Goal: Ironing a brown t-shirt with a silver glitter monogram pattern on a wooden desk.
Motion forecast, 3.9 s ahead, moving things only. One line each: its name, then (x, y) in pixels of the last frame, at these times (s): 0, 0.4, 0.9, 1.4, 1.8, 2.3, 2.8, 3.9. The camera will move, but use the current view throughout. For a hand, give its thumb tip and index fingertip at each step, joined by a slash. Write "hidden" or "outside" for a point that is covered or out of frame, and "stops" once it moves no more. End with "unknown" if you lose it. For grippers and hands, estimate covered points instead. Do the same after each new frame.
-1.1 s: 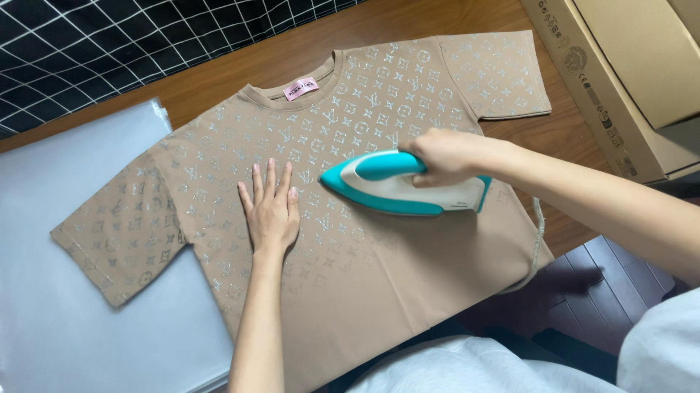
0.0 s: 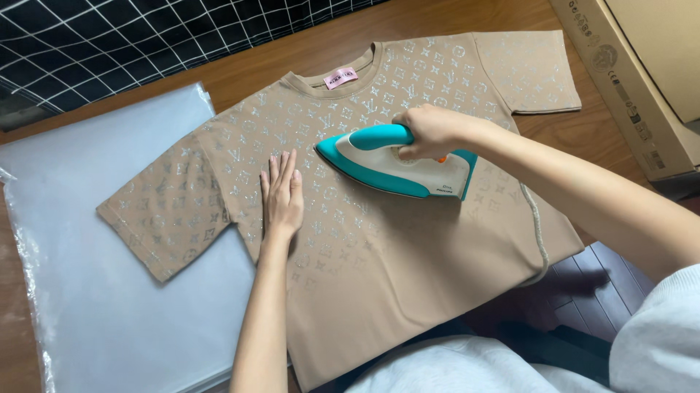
teal and white iron: (398, 164) (428, 265) (393, 217) (356, 226) (389, 303) (305, 232) (352, 303) (164, 274)
left hand: (295, 171)/(294, 151) (296, 170)/(296, 152) (270, 191)/(265, 168) (248, 205)/(247, 182) (246, 204)/(246, 185) (228, 209)/(231, 190) (232, 211)/(231, 191) (147, 226)/(128, 203)
right hand: (408, 156)/(404, 147) (456, 274)/(437, 254) (396, 214)/(400, 201) (365, 221)/(367, 209) (411, 319)/(400, 297) (304, 224)/(312, 215) (381, 318)/(380, 299) (140, 255)/(159, 254)

